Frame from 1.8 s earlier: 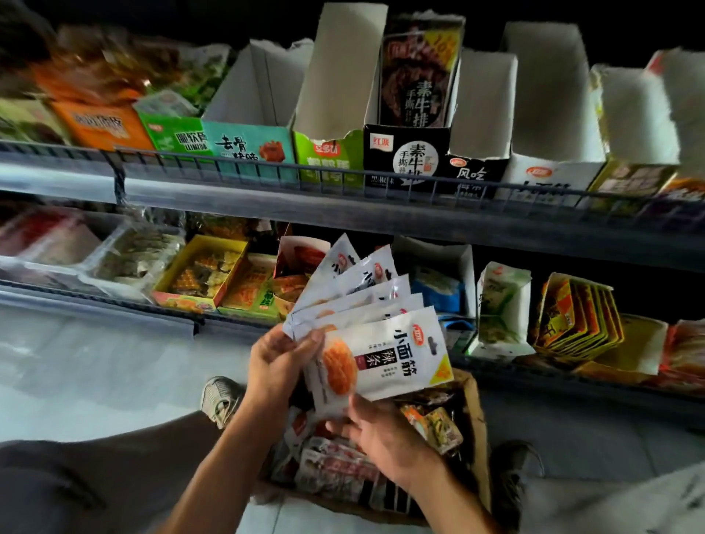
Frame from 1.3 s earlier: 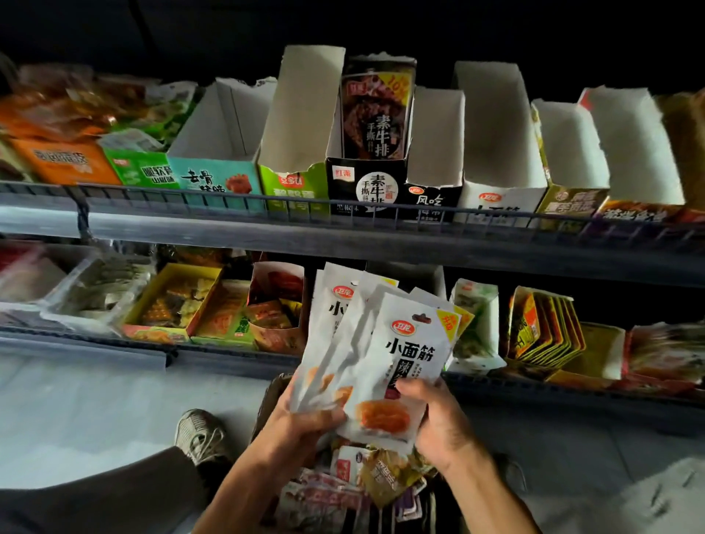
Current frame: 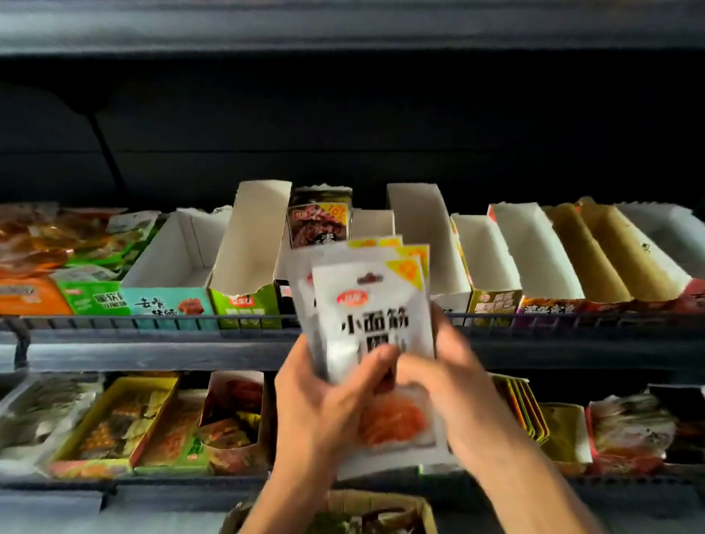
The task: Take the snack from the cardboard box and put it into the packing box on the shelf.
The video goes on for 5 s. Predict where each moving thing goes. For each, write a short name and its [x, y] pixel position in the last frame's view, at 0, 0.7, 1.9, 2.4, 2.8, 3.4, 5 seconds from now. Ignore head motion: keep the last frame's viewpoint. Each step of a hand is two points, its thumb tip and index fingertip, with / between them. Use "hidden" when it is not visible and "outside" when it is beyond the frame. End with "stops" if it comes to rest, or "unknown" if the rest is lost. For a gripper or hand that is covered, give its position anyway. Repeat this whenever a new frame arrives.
first bunch of white spicy-strip snack packets: [369, 347] [427, 171] [419, 205] [419, 216] [421, 221] [417, 213] [415, 221]
left hand: [402, 358]/[366, 333] [417, 199]/[419, 180] [398, 206]/[404, 191] [413, 217]/[406, 181] [408, 228]/[407, 185] [407, 198]/[383, 169] [409, 223]/[409, 162]
right hand: [387, 381]/[380, 310] [433, 177]/[435, 154] [424, 166]/[436, 157] [428, 173]/[432, 178] [434, 226]/[433, 180] [442, 179]/[450, 169] [406, 285]/[428, 298]

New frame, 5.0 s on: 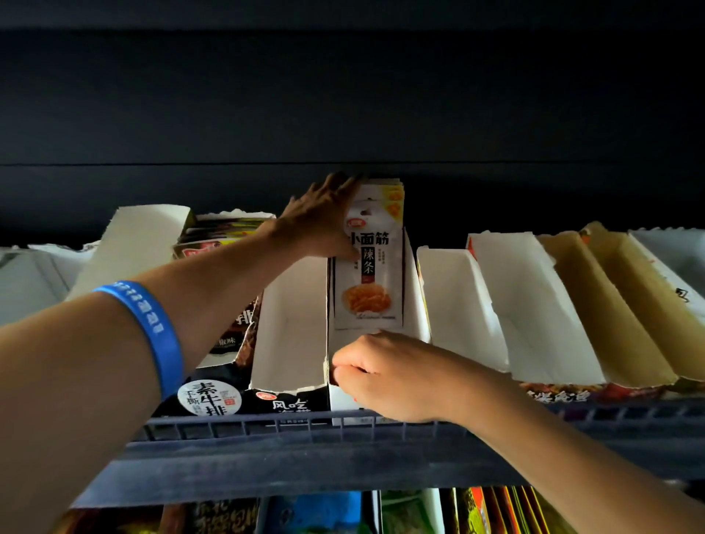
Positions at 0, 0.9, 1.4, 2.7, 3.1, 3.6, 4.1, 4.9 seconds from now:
first bunch of white spicy-strip snack packets: [369, 255] [362, 234] [270, 471] stops
left hand: [361, 258]/[360, 177] [348, 265]/[346, 183] outside outside outside outside outside outside
right hand: [340, 366]/[370, 392] [361, 333]/[358, 309] outside outside outside outside outside outside

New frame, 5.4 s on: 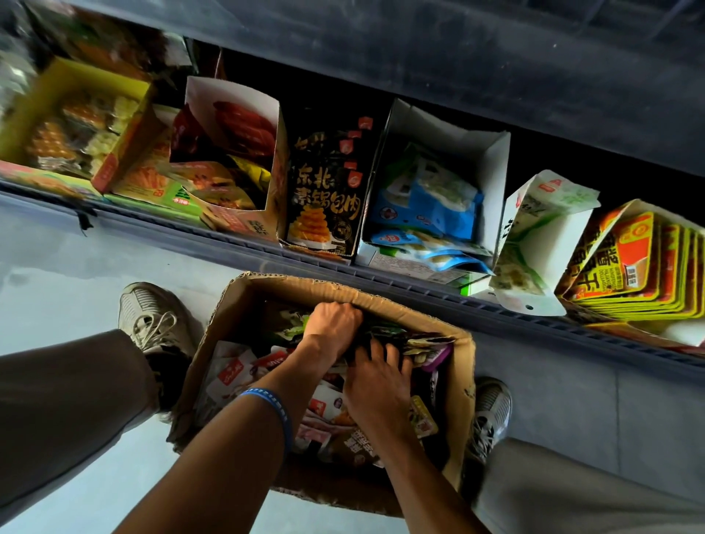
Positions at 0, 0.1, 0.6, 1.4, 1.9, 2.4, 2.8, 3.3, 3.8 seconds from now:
bunch of green quail-egg snack packets: [331, 328] [332, 325] [313, 318] outside hidden hidden outside hidden hidden
teal and white snack packet: hidden hidden hidden [346, 239] [234, 219] [243, 245] [272, 322] hidden hidden
left hand: [347, 313]/[351, 315] [346, 313]/[351, 314] [361, 318]/[367, 312] [303, 270]/[241, 289] [240, 280]/[246, 320] [256, 296]/[267, 323] [290, 380]/[279, 391] [321, 397]/[314, 388] [290, 367]/[315, 344]
right hand: [349, 378]/[358, 365] [350, 377]/[359, 364] [353, 367]/[358, 352] [362, 377]/[364, 360] [313, 444]/[286, 420] [304, 494]/[307, 409] [350, 458]/[352, 445] [366, 422]/[354, 386] [392, 408]/[396, 371]

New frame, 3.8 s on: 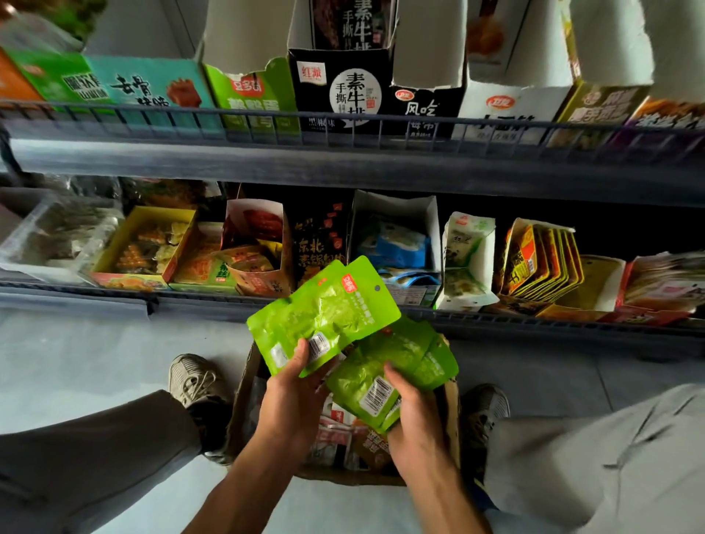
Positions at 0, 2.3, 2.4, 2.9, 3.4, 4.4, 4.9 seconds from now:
bunch of green quail-egg snack packets: [355, 341] [309, 358] [310, 346] [308, 249] [284, 204] outside outside
left hand: [310, 342]/[324, 333] [331, 338]/[356, 321] [312, 333]/[344, 310] [311, 198]/[328, 204] [263, 192]/[254, 177] outside outside
right hand: [378, 363]/[382, 352] [335, 323]/[320, 288] [332, 309]/[338, 272] [321, 209]/[315, 190] [329, 183]/[326, 157] outside outside

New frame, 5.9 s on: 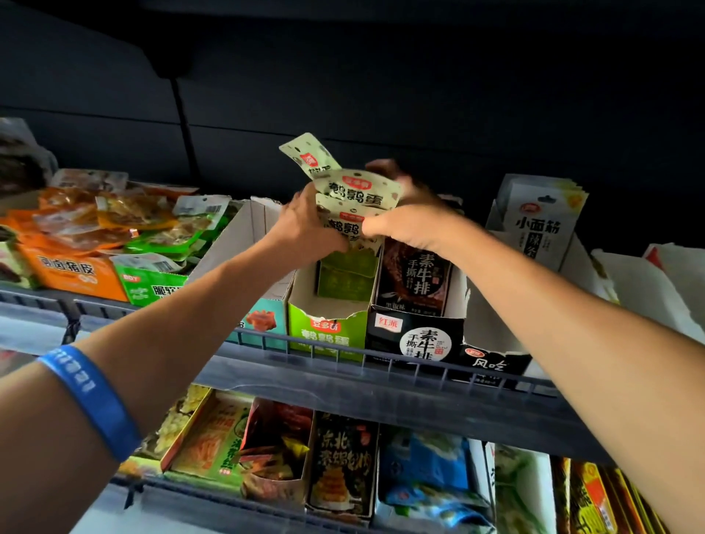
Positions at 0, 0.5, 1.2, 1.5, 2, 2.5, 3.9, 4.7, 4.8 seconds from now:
bunch of green quail-egg snack packets: [348, 226] [342, 211] [345, 244] [345, 240] [346, 253] [350, 241] [350, 248] stops
left hand: [354, 247]/[334, 200] [333, 194]/[333, 185] [327, 211]/[313, 185] [358, 299]/[360, 268] [339, 224]/[363, 192] [332, 300]/[336, 294] outside outside outside
right hand: [352, 235]/[356, 185] [361, 207]/[369, 190] [367, 208]/[364, 196] [378, 212]/[367, 215] [353, 334]/[348, 319] [358, 342]/[350, 332] outside outside outside

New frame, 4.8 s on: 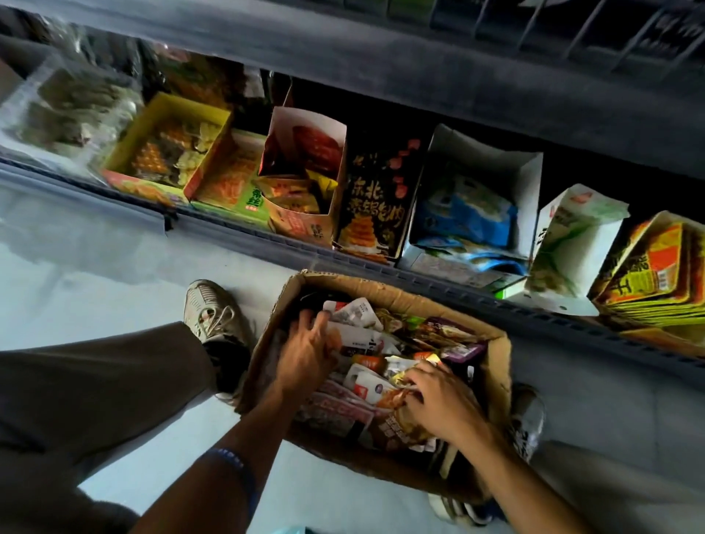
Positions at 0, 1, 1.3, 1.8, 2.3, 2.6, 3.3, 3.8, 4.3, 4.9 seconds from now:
second bunch of white spicy-strip snack packets: [355, 340] [398, 340] [462, 341] [423, 364] [432, 370] [443, 368] [523, 312] hidden hidden outside
white and purple snack packet: hidden [319, 422] [352, 366] [352, 366] [352, 366] [352, 366] [352, 366] hidden hidden hidden
left hand: [340, 353]/[328, 318] [359, 349]/[364, 344] [298, 339]/[309, 333] unknown
right hand: [405, 386]/[400, 369] [398, 326]/[397, 316] [448, 330]/[459, 322] [412, 353]/[416, 358] [421, 353]/[426, 359] [430, 350]/[437, 345] [548, 296]/[582, 216] unknown

